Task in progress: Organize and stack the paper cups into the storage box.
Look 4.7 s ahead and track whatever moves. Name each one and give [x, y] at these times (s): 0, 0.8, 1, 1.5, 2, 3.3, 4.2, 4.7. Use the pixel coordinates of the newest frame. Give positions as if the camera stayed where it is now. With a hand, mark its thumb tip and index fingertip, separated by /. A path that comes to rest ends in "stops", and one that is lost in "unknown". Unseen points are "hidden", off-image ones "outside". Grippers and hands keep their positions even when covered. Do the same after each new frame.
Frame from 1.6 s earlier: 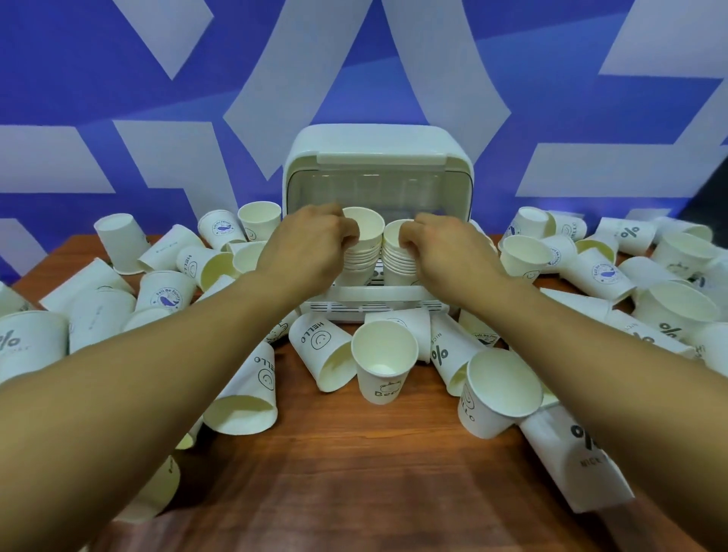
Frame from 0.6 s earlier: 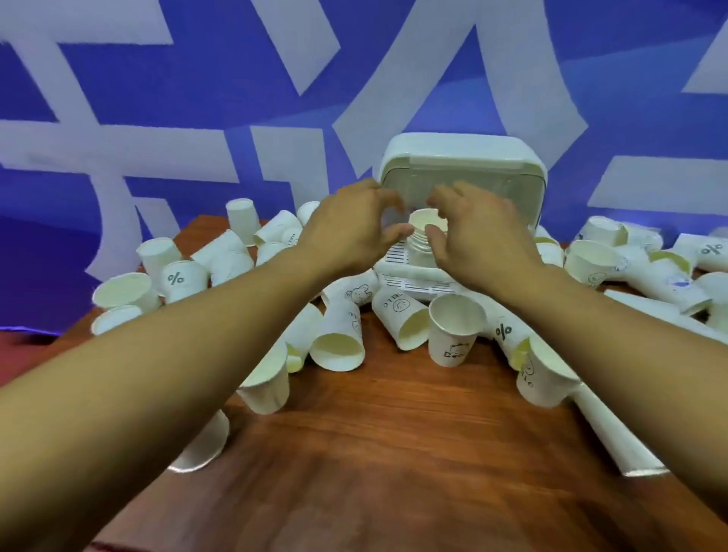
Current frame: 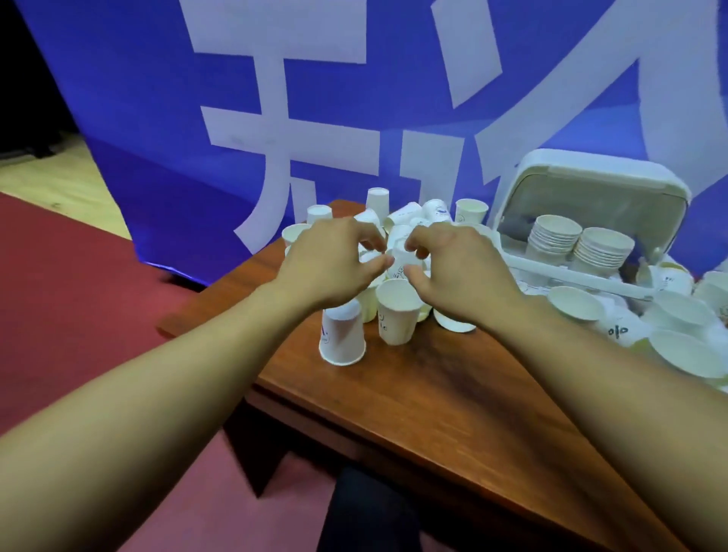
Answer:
paper cup with blue whale logo: [342, 332] [367, 347] [385, 350] [457, 302] [529, 297] [576, 207] [572, 218] [572, 218]
white printed paper cup: [398, 311] [402, 323] [419, 332] [505, 294] [595, 283] [625, 219] [618, 229] [618, 229]
left hand: [394, 254]/[385, 247] [376, 362]/[365, 325] [393, 375]/[385, 335] [463, 335]/[467, 282] [508, 269]/[530, 255] [575, 216]/[586, 211] [576, 241]/[590, 221] [642, 288]/[627, 276]
right hand: [404, 261]/[404, 243] [403, 323]/[407, 322] [419, 329]/[426, 331] [496, 308]/[509, 310] [584, 294]/[602, 297] [622, 225]/[618, 226] [598, 241]/[596, 236] [646, 287]/[664, 284]

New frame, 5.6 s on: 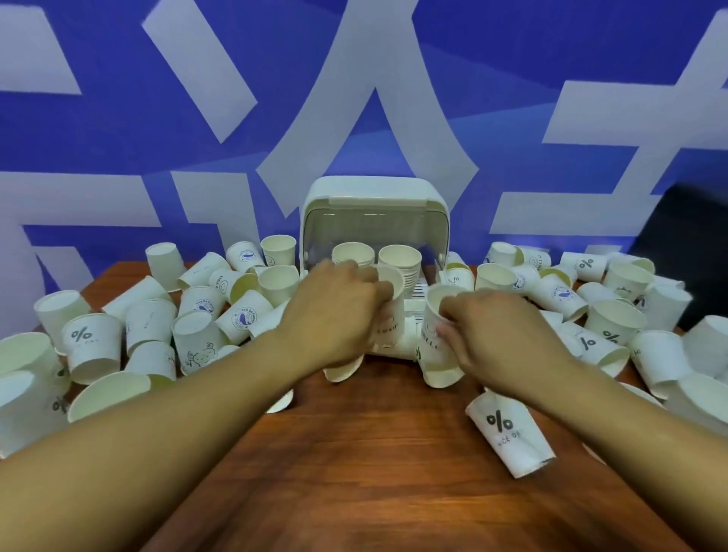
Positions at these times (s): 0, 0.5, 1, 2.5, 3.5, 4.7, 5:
paper cup with Dear print: [384, 303] [358, 221] [356, 224] [359, 253] [355, 256] hidden hidden
paper cup with HELLO smiley: [444, 322] [412, 218] [406, 226] [395, 256] [403, 260] hidden hidden
paper cup with HELLO smiley: [342, 366] [342, 366] [342, 366] [342, 366] [344, 361] [357, 263] [361, 221]
paper cup with percent sign: [510, 432] [510, 432] [510, 432] [510, 432] [490, 457] [405, 282] [407, 223]
left hand: [388, 306]/[375, 303] [358, 221]/[361, 215] [350, 225]/[359, 216] [365, 270]/[375, 253] [334, 356]/[353, 347] [335, 245]/[340, 245] [343, 217]/[344, 211]
right hand: [434, 323]/[455, 331] [410, 215]/[415, 219] [404, 235]/[410, 240] [389, 261]/[387, 257] [446, 440]/[437, 416] [406, 265]/[409, 263] [407, 217]/[409, 214]

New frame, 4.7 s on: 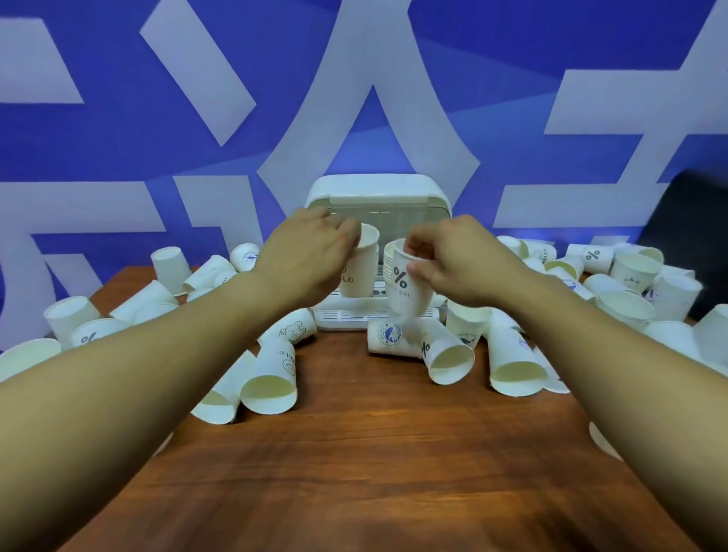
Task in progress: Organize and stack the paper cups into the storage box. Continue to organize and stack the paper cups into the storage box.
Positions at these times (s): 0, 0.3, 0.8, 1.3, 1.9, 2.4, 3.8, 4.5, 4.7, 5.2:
paper cup with HELLO smiley: [358, 261] [362, 219] [364, 238] [366, 247] [370, 248] [370, 248] hidden hidden hidden hidden
paper cup with percent sign: [407, 279] [408, 219] [397, 239] [396, 249] [404, 250] [404, 250] [404, 250] hidden hidden hidden
paper cup with blue whale logo: [394, 337] [394, 337] [394, 337] [394, 337] [394, 337] [413, 340] [357, 225] [352, 217] [353, 219] [365, 247]
paper cup with percent sign: [445, 352] [445, 352] [445, 352] [445, 352] [445, 352] [443, 343] [417, 206] [406, 236] [400, 241] [400, 247]
left hand: [337, 244]/[341, 243] [344, 215]/[345, 210] [350, 241]/[356, 239] [349, 254]/[354, 262] [387, 270]/[387, 255] [407, 345]/[427, 326] [361, 229]/[361, 223] [359, 220]/[361, 217] [362, 221]/[363, 218] [371, 245]/[373, 246]
right hand: [408, 262]/[411, 259] [408, 213]/[410, 211] [394, 244]/[397, 245] [398, 251]/[398, 258] [415, 263]/[417, 256] [432, 352]/[447, 360] [422, 214]/[420, 210] [407, 243]/[402, 235] [399, 252]/[392, 245] [390, 254]/[385, 253]

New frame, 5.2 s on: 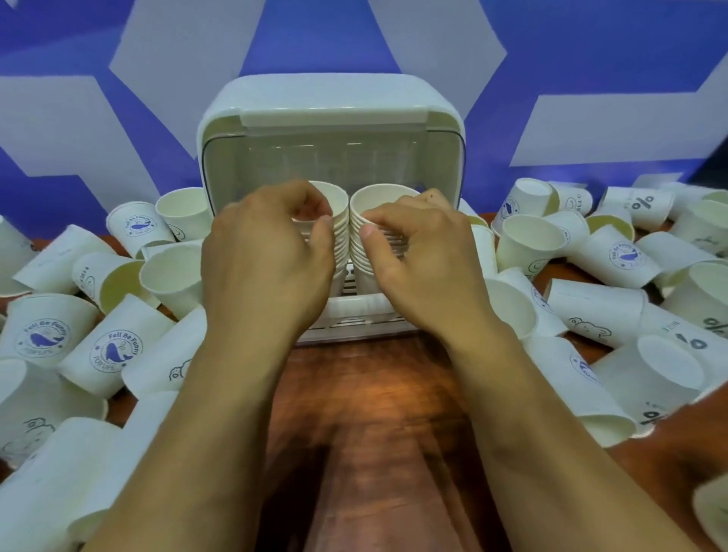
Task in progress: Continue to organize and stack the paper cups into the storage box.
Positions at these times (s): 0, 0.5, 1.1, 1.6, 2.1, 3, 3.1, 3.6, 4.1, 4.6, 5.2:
paper cup with blue whale logo: [320, 208] [297, 209] [297, 209] [297, 209] [297, 209] hidden hidden hidden hidden hidden hidden
paper cup with blue whale logo: [510, 310] [510, 310] [501, 331] [496, 332] [494, 305] [285, 131] [278, 132] [293, 152] [305, 172] [316, 204] [307, 211]
paper cup with blue whale logo: [581, 390] [581, 390] [581, 390] [556, 399] [528, 346] [441, 117] [405, 116] [393, 170] [377, 205] [380, 205] [395, 203]
left hand: [327, 209]/[332, 212] [427, 218]/[444, 207] [497, 342]/[503, 318] [497, 338]/[500, 322] [508, 310]/[511, 287] [266, 118]/[286, 105] [255, 124]/[278, 110] [270, 154]/[297, 134] [287, 172]/[312, 154] [314, 214]/[333, 217] [367, 182]/[353, 156]
right hand: [365, 223]/[357, 220] [459, 168]/[448, 147] [565, 429]/[556, 372] [585, 372]/[563, 352] [598, 344]/[568, 346] [475, 151]/[468, 152] [425, 147]/[417, 145] [408, 166]/[396, 158] [397, 214]/[374, 213] [396, 215]/[389, 243] [482, 194]/[463, 183]

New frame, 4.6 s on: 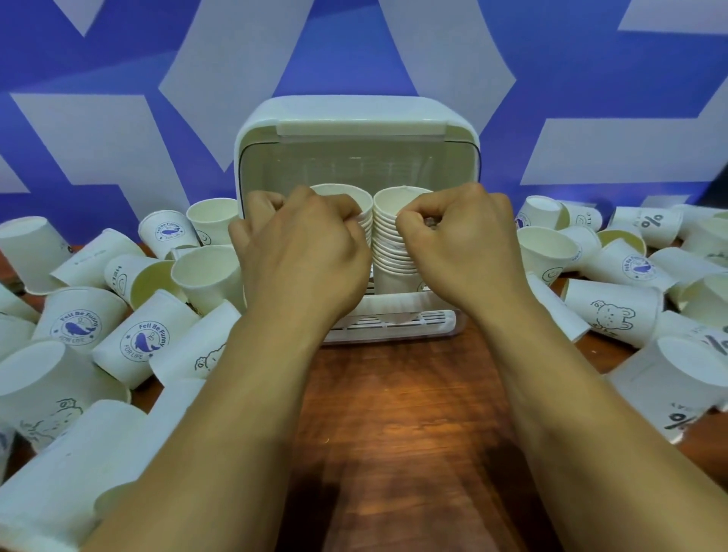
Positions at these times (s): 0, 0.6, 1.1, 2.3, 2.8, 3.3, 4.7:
paper cup with HELLO smiley: [546, 255] [546, 255] [546, 255] hidden hidden [550, 170] [345, 132]
white paper cup: [557, 310] [557, 310] [535, 323] [641, 231] [686, 170] outside [413, 174]
left hand: [342, 210]/[358, 216] [394, 176]/[381, 156] [520, 249]/[504, 247] [551, 265]/[560, 258] unknown
right hand: [418, 214]/[410, 241] [498, 196]/[479, 186] [524, 304]/[502, 275] [640, 214]/[641, 191] unknown

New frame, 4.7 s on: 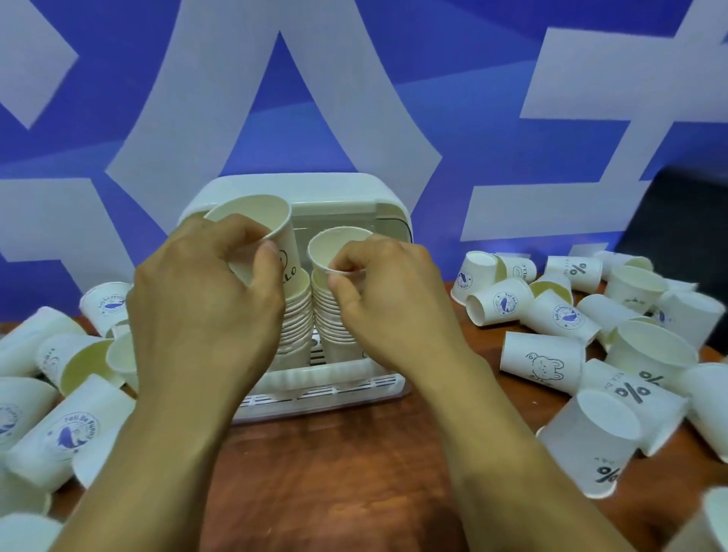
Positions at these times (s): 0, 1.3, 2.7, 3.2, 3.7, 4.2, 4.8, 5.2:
paper cup with HELLO smiley: [259, 239] [281, 280] [288, 285] stops
white paper cup: [339, 257] [339, 273] [348, 274] [348, 274] [348, 274] [348, 274] [348, 274] hidden
paper cup with percent sign: [589, 442] [589, 442] [605, 443] [591, 456] [591, 495] [550, 423] [222, 226] [234, 233]
paper cup with blue whale logo: hidden hidden [724, 550] [686, 533] [659, 507] [612, 407] [375, 198] [359, 238]
left hand: [268, 233]/[279, 236] [296, 278]/[293, 297] [643, 472]/[628, 396] [617, 517]/[630, 460] [628, 477]/[622, 430] [569, 406]/[570, 411] [206, 212]/[207, 212] [229, 226]/[230, 221]
right hand: [332, 271]/[332, 279] [334, 278]/[328, 292] outside outside outside/[688, 537] [637, 450]/[635, 444] [371, 194]/[357, 184] [349, 245]/[337, 234]

